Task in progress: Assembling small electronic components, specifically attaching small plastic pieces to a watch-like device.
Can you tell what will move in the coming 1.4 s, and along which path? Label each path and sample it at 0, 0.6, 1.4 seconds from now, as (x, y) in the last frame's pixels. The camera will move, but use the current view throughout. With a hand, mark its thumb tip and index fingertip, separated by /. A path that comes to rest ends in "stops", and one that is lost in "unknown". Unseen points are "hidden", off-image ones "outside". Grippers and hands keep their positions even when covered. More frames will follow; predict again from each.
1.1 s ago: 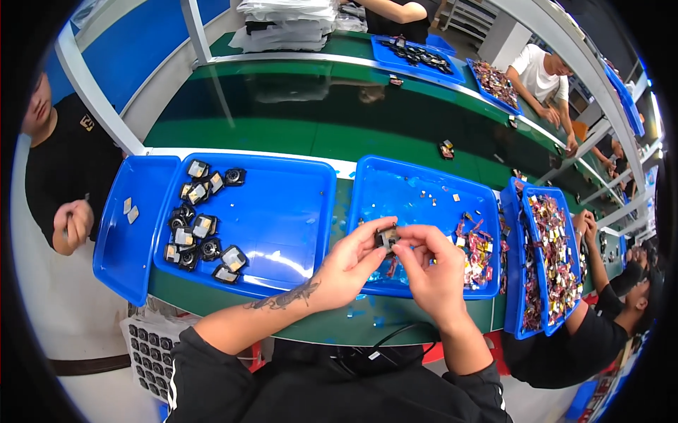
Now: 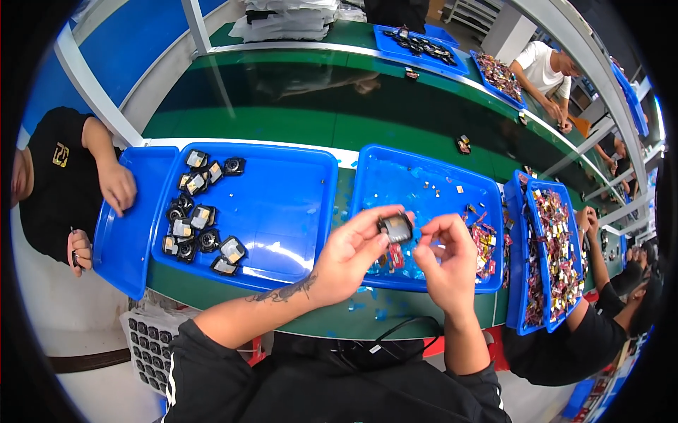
black watch-like device with red flex circuit: (395, 227) (394, 242) (397, 252)
left hand: (390, 239)/(402, 206) (386, 259)/(407, 247) (399, 268)/(408, 265)
right hand: (404, 249)/(423, 232) (419, 261)/(421, 248) (423, 272)/(427, 263)

